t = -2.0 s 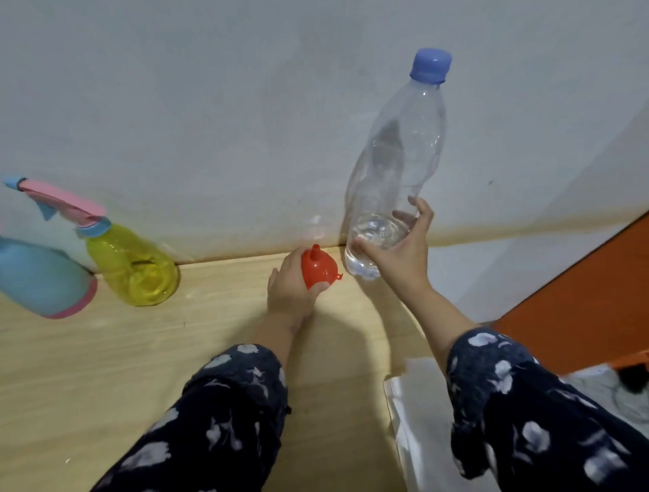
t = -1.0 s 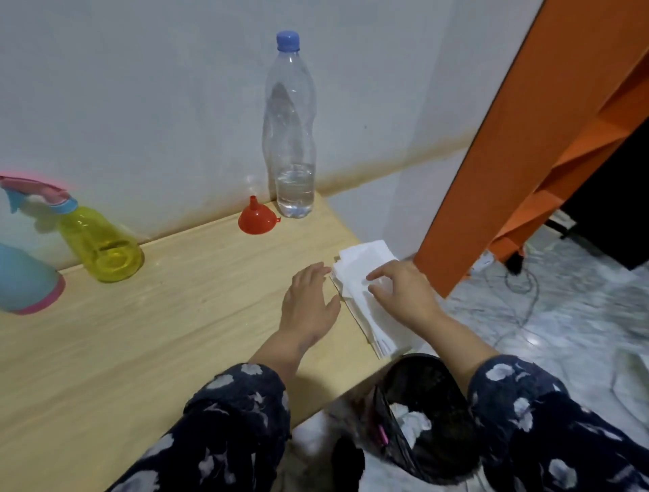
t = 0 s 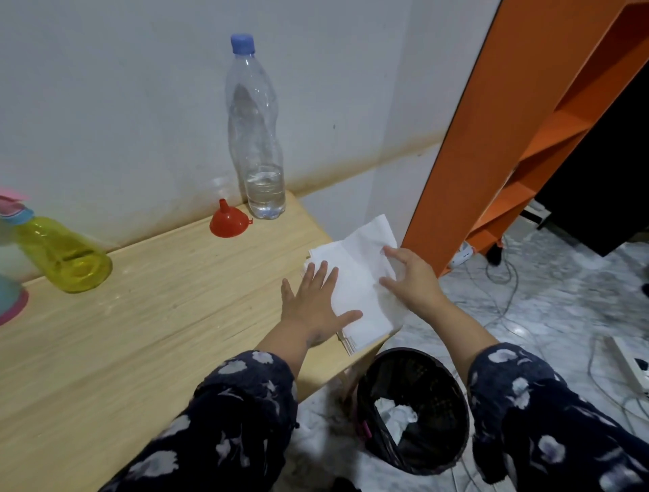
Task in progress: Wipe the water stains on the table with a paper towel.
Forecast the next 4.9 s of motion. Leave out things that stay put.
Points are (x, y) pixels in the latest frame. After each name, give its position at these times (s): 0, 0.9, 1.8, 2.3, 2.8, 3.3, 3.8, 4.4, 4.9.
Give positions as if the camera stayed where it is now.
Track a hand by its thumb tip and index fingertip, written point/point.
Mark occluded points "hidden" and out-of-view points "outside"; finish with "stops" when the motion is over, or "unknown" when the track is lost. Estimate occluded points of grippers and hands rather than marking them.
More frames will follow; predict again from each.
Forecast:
white paper towel sheet: (365, 276) (282, 234) (12, 384) outside (0, 378) outside outside outside outside
left hand: (359, 309)/(333, 266) (270, 242)/(290, 247) outside outside outside outside outside outside outside
right hand: (384, 277)/(385, 249) (283, 229)/(272, 183) (48, 382)/(58, 326) (11, 370)/(21, 332) (20, 360)/(30, 325) (12, 444)/(28, 402) outside/(38, 466) outside outside

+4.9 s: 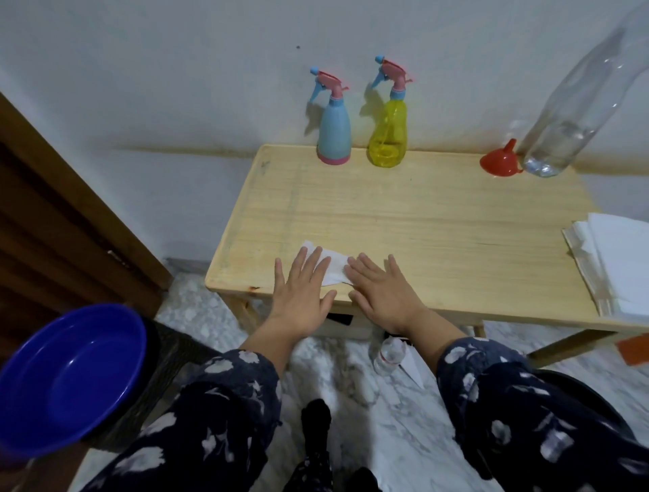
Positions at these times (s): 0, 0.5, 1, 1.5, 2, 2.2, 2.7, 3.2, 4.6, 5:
white paper towel sheet: (333, 267) (336, 283) (372, 228) (401, 178) (399, 179) (400, 182) (411, 229) (425, 270) (432, 288) (451, 251)
left hand: (333, 286)/(325, 254) (290, 302)/(326, 273) (338, 234)/(350, 215) (380, 185)/(387, 174) (400, 190)/(383, 183) (399, 192)/(384, 174) (407, 245)/(389, 222) (424, 294)/(401, 265) (412, 298)/(405, 275) (417, 239)/(429, 234)
right hand: (352, 289)/(345, 266) (378, 301)/(356, 280) (421, 240)/(395, 224) (430, 187)/(417, 178) (411, 180)/(415, 171) (412, 189)/(417, 178) (429, 243)/(427, 223) (465, 294)/(443, 263) (473, 319)/(460, 293) (499, 256)/(477, 252)

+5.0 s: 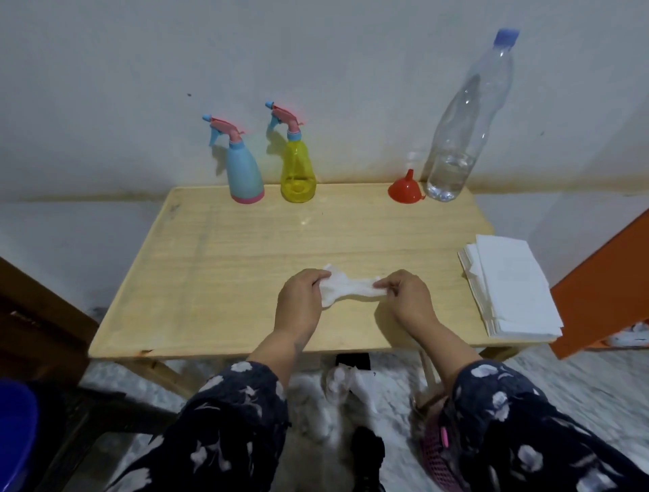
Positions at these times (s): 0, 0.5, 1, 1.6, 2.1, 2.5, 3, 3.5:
white paper towel sheet: (350, 287) (379, 207) (377, 207) (382, 238) (388, 306) (388, 318) (395, 334) (534, 383)
left hand: (314, 279)/(327, 272) (356, 214)/(356, 197) (372, 214)/(363, 200) (378, 252)/(367, 233) (384, 331)/(371, 300) (364, 330)/(368, 300) (359, 336)/(368, 329) (509, 382)/(518, 379)
right hand: (395, 287)/(377, 284) (411, 213)/(404, 201) (387, 216)/(387, 203) (395, 252)/(396, 234) (403, 331)/(407, 303) (428, 330)/(418, 309) (433, 342)/(424, 332) (575, 412)/(565, 402)

